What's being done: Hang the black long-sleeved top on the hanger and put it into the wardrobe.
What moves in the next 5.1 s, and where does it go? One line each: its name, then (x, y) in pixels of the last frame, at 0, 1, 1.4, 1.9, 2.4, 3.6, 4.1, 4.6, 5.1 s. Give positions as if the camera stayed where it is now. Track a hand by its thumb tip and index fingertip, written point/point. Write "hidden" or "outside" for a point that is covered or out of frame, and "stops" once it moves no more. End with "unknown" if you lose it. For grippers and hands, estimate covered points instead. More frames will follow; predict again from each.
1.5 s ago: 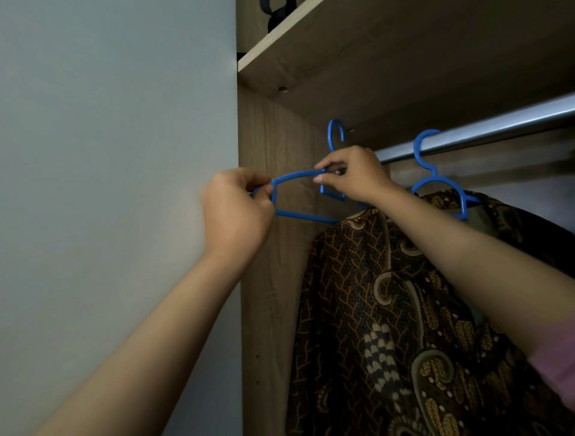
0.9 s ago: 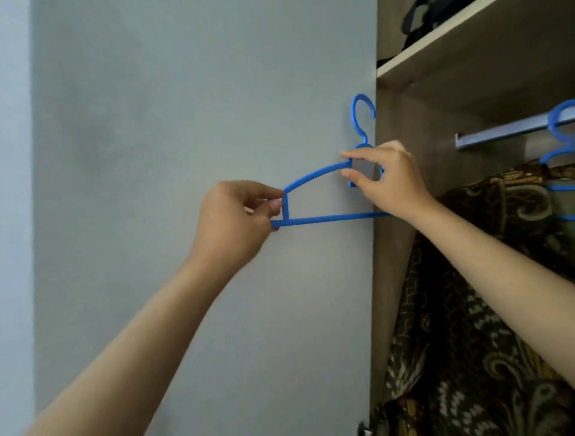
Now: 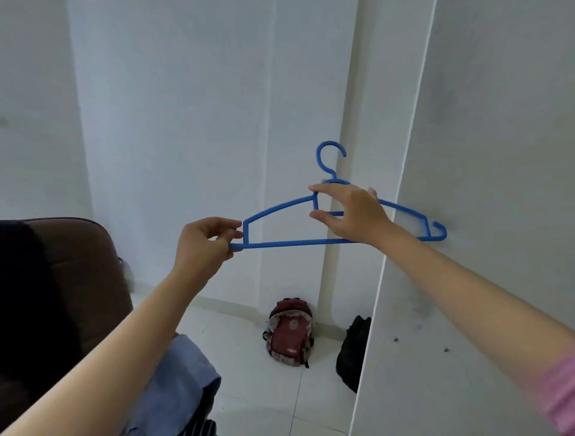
blue plastic hanger: (332, 213) (110, 230) (59, 225) (76, 222) (62, 225) (73, 228) (70, 233) (73, 237) (73, 238)
black long-sleeved top: (31, 306) (31, 306) (31, 306) (31, 306) (31, 306) (6, 315) (1, 318) outside outside
left hand: (228, 231)/(241, 226) outside outside outside outside outside outside outside outside
right hand: (310, 211)/(311, 186) (130, 251)/(132, 213) (92, 238)/(100, 210) (95, 239)/(109, 215) (78, 243)/(95, 220) (94, 251)/(104, 225) (90, 259)/(101, 230) (95, 263)/(104, 233) (91, 266)/(103, 236)

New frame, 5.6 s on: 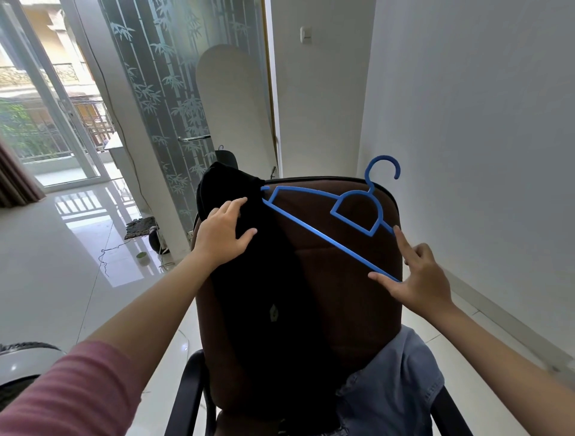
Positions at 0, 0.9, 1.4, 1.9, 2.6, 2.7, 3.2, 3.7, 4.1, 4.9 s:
blue plastic hanger: (352, 223) (308, 212) (321, 211) (351, 171) (321, 121) (317, 112) (251, 141) (271, 142) (302, 168) (357, 192)
black long-sleeved top: (271, 301) (257, 287) (251, 297) (247, 302) (222, 365) (218, 364) (231, 363) (280, 354) (293, 362) (348, 409)
left hand: (254, 230)/(246, 201) (239, 178)/(238, 171) (253, 184)/(261, 179) (262, 133)/(278, 123) (236, 74)/(261, 61) (226, 63)/(251, 50) (148, 91)/(174, 71) (171, 102)/(198, 95) (197, 117)/(236, 116) (239, 144)/(288, 116)
right hand: (369, 281)/(394, 229) (328, 258)/(349, 211) (347, 258)/(367, 204) (392, 235)/(422, 152) (339, 287)/(347, 238) (304, 329)/(298, 282) (395, 261)/(399, 256) (506, 224)/(525, 225) (515, 216)/(539, 223) (510, 143)/(496, 117)

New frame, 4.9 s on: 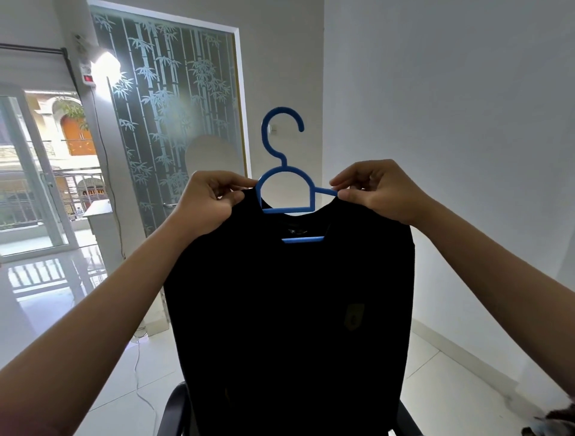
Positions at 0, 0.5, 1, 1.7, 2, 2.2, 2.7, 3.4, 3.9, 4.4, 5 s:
blue plastic hanger: (287, 210) (291, 209) (283, 210) (307, 211) (315, 218) (316, 219) (246, 248) hidden hidden hidden hidden
black long-sleeved top: (292, 315) (291, 317) (285, 315) (304, 314) (313, 314) (314, 317) (240, 410) hidden hidden hidden hidden
left hand: (241, 194)/(260, 183) (231, 204)/(248, 189) (213, 205)/(223, 194) (237, 211)/(248, 200) (248, 222)/(260, 210) (246, 223)/(257, 210) (161, 238)/(164, 224) unknown
right hand: (337, 191)/(331, 183) (346, 193)/(340, 197) (350, 203)/(346, 191) (289, 211)/(296, 178) (297, 227)/(303, 189) (296, 226)/(301, 183) (248, 235)/(271, 160) unknown

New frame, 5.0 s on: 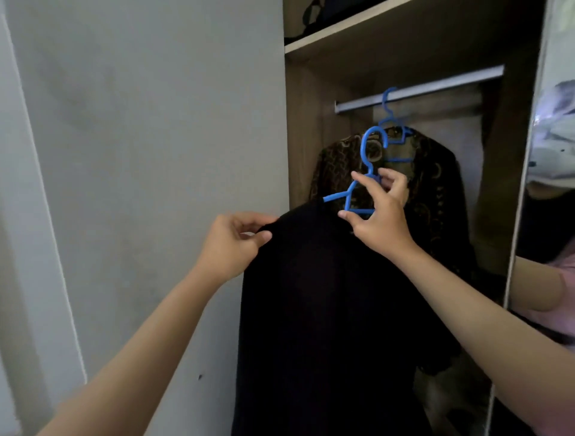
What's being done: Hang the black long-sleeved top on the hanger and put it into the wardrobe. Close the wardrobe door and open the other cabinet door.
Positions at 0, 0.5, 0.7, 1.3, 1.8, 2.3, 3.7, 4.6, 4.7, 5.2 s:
blue plastic hanger: (365, 211) (379, 174) (387, 155) (400, 128) (405, 140) (416, 140) (416, 140) hidden hidden hidden
black long-sleeved top: (332, 324) (369, 270) (380, 241) (391, 208) (400, 220) (407, 241) (407, 241) hidden hidden hidden
white wardrobe door: (166, 216) (166, 216) (166, 216) (166, 216) (166, 216) (166, 216) (190, 282) (370, 272) (363, 266) (359, 265)
left hand: (269, 232)/(279, 221) (303, 190)/(310, 180) (320, 172)/(326, 162) (344, 137)/(350, 130) (347, 159)/(351, 145) (337, 193)/(337, 179) (153, 419)/(145, 380) (458, 420)/(472, 381) (464, 415)/(473, 374) (474, 402)/(475, 357)
right hand: (340, 214)/(352, 176) (366, 175)/(379, 144) (377, 156)/(389, 129) (392, 128)/(407, 102) (397, 141)/(411, 116) (365, 166)/(373, 146) (141, 370)/(138, 309) (486, 333)/(508, 261) (488, 327)/(508, 258) (492, 318)/(512, 255)

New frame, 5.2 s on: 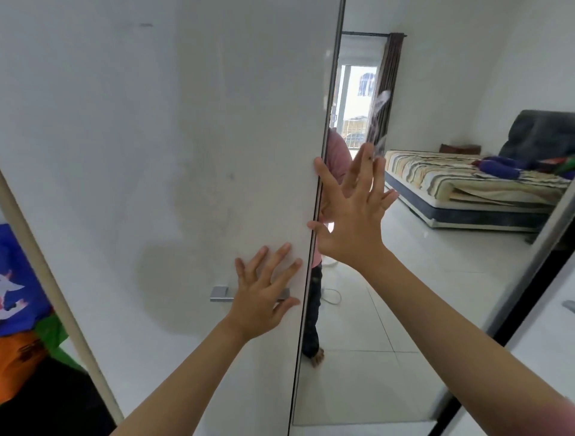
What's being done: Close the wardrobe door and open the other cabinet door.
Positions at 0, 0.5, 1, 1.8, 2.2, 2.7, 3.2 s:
white wardrobe door: (171, 198) (188, 206) (188, 206) hidden hidden hidden hidden
white cabinet door: (546, 337) (546, 337) (546, 337) outside outside outside outside
left hand: (299, 293)/(296, 258) (310, 304)/(311, 272) (489, 343)/(499, 317) outside outside outside outside
right hand: (308, 220)/(322, 158) (333, 234)/(345, 187) (529, 319)/(543, 293) outside outside outside outside

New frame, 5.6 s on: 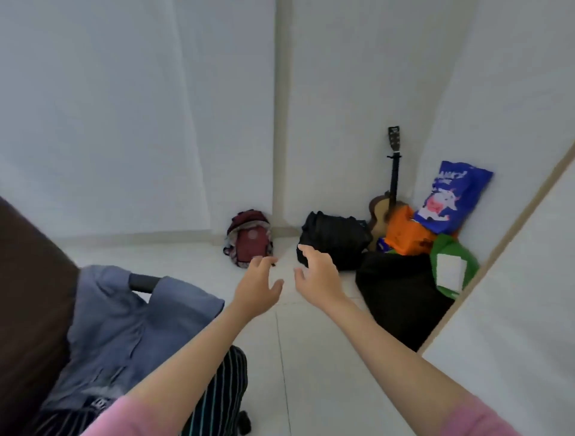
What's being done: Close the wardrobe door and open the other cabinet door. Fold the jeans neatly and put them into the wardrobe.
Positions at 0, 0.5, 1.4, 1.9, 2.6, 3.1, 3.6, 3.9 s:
blue jeans: (126, 328) (126, 328) (130, 332) (140, 328) (131, 317) (103, 274) (185, 185) (238, 169)
left hand: (283, 280)/(276, 258) (139, 331)/(121, 321) (141, 407)/(141, 410) (159, 397)/(159, 401) (133, 379)/(120, 382) (70, 294)/(54, 294) (148, 157)/(131, 151) (186, 133)/(178, 125)
right hand: (297, 267)/(301, 244) (155, 298)/(148, 282) (88, 374)/(76, 378) (85, 359)/(69, 372) (89, 331)/(75, 350) (94, 259)/(51, 259) (173, 180)/(154, 159) (202, 167)/(198, 135)

